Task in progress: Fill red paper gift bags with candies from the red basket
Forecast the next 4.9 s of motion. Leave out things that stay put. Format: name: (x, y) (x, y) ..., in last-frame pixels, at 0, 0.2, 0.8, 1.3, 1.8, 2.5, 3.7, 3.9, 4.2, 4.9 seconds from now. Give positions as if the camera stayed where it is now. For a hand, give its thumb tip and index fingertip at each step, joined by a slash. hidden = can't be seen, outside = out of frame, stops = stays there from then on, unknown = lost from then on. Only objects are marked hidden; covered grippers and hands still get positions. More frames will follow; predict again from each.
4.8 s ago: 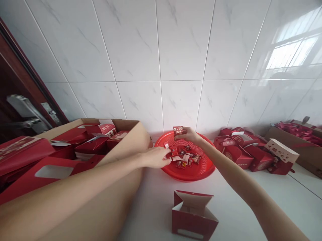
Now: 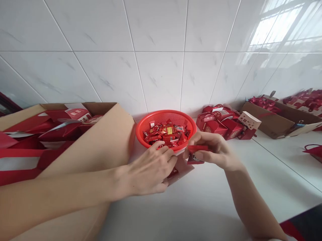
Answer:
red paper gift bag with window: (180, 169) (180, 167) (181, 167) (176, 171) (182, 168) (188, 181) stops
dark red wrapped candies: (196, 154) (195, 150) (201, 144) (176, 169) hidden hidden hidden hidden hidden hidden
left hand: (170, 177)/(177, 163) (172, 174)/(178, 160) (175, 172)/(184, 156) (173, 174)/(178, 161) (174, 175)/(180, 164) (174, 194)/(180, 179) (173, 194)/(179, 179) (173, 197)/(179, 181) (173, 195)/(178, 181) (173, 193)/(177, 180)
right hand: (194, 155)/(191, 151) (188, 155)/(184, 153) (205, 145)/(190, 141) (186, 166)/(185, 167) (192, 148)/(187, 150) (186, 140)/(184, 141) (178, 142)/(165, 135) (179, 143)/(166, 136) (177, 143)/(166, 133) (165, 133)/(156, 132)

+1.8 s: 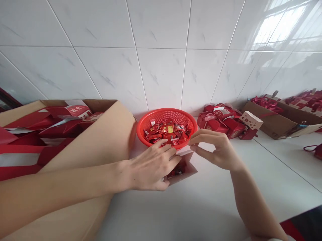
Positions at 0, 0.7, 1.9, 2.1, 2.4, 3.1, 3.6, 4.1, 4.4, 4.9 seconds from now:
red paper gift bag with window: (182, 167) (188, 180) (188, 180) (189, 181) (189, 181) (189, 180) stops
left hand: (174, 174)/(180, 162) (174, 193)/(180, 178) (173, 193)/(179, 178) (173, 196)/(179, 180) (173, 194)/(178, 180) (173, 192)/(177, 179) (173, 190)/(177, 178) stops
right hand: (193, 147)/(188, 149) (187, 139)/(184, 140) (178, 140)/(165, 133) (179, 142)/(166, 135) (177, 142)/(167, 131) (166, 132)/(156, 130) (164, 134)/(157, 133) (170, 122)/(167, 121) (170, 120)/(169, 122) (171, 134)/(167, 136)

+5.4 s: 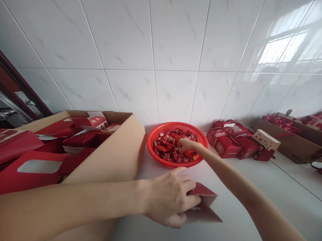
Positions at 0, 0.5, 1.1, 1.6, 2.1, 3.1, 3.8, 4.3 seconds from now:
red paper gift bag with window: (204, 204) (193, 188) (192, 186) (192, 186) (192, 186) (198, 185) (186, 168) (195, 169)
red candy with white label: (180, 136) (182, 135) (187, 140) (186, 143) (191, 140) (200, 145) hidden hidden
left hand: (187, 216)/(192, 201) (187, 185)/(190, 185) (187, 145)/(188, 145) (187, 149)/(187, 149) (183, 163)/(179, 168) (183, 190)/(194, 184) (179, 153)/(182, 145) (185, 140)/(184, 129)
right hand: (182, 152)/(183, 152) (187, 138)/(186, 139) (193, 143)/(193, 136) (191, 141)/(188, 134) (194, 137)/(191, 132) (205, 143)/(204, 140) (207, 140)/(189, 143) (201, 134)/(197, 134)

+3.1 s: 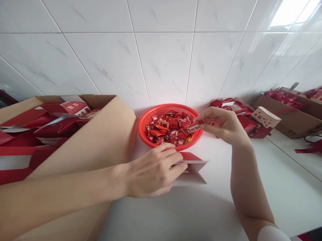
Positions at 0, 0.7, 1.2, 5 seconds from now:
red paper gift bag with window: (190, 169) (177, 154) (186, 155) (295, 141)
left hand: (174, 175)/(186, 168) (168, 138)/(173, 129) (173, 124)/(174, 110) unknown
right hand: (199, 126)/(198, 122) (201, 122)/(181, 126) (193, 115)/(190, 115) (225, 142)/(225, 138)

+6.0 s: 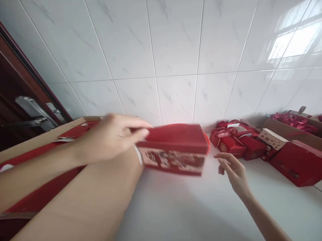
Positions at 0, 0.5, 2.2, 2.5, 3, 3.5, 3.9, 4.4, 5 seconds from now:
red gift bag with illustration: (174, 150) (179, 201) (180, 180) stops
bunch of red and gold candies: hidden hidden hidden (182, 135) (174, 135) (170, 136) (169, 140) stops
left hand: (146, 130)/(149, 128) (182, 171)/(184, 170) (179, 157)/(180, 156) (174, 144)/(171, 135) (173, 136)/(167, 142) (171, 137)/(170, 133) (169, 139)/(169, 135) (169, 140)/(169, 137) (174, 140)/(174, 138)
right hand: (219, 158)/(217, 158) (184, 198)/(178, 178) (181, 139)/(179, 138) (184, 134)/(179, 135) (178, 140)/(176, 137) (184, 139)/(181, 139) (189, 157)/(180, 158) (188, 145)/(183, 140) (180, 138)/(183, 138)

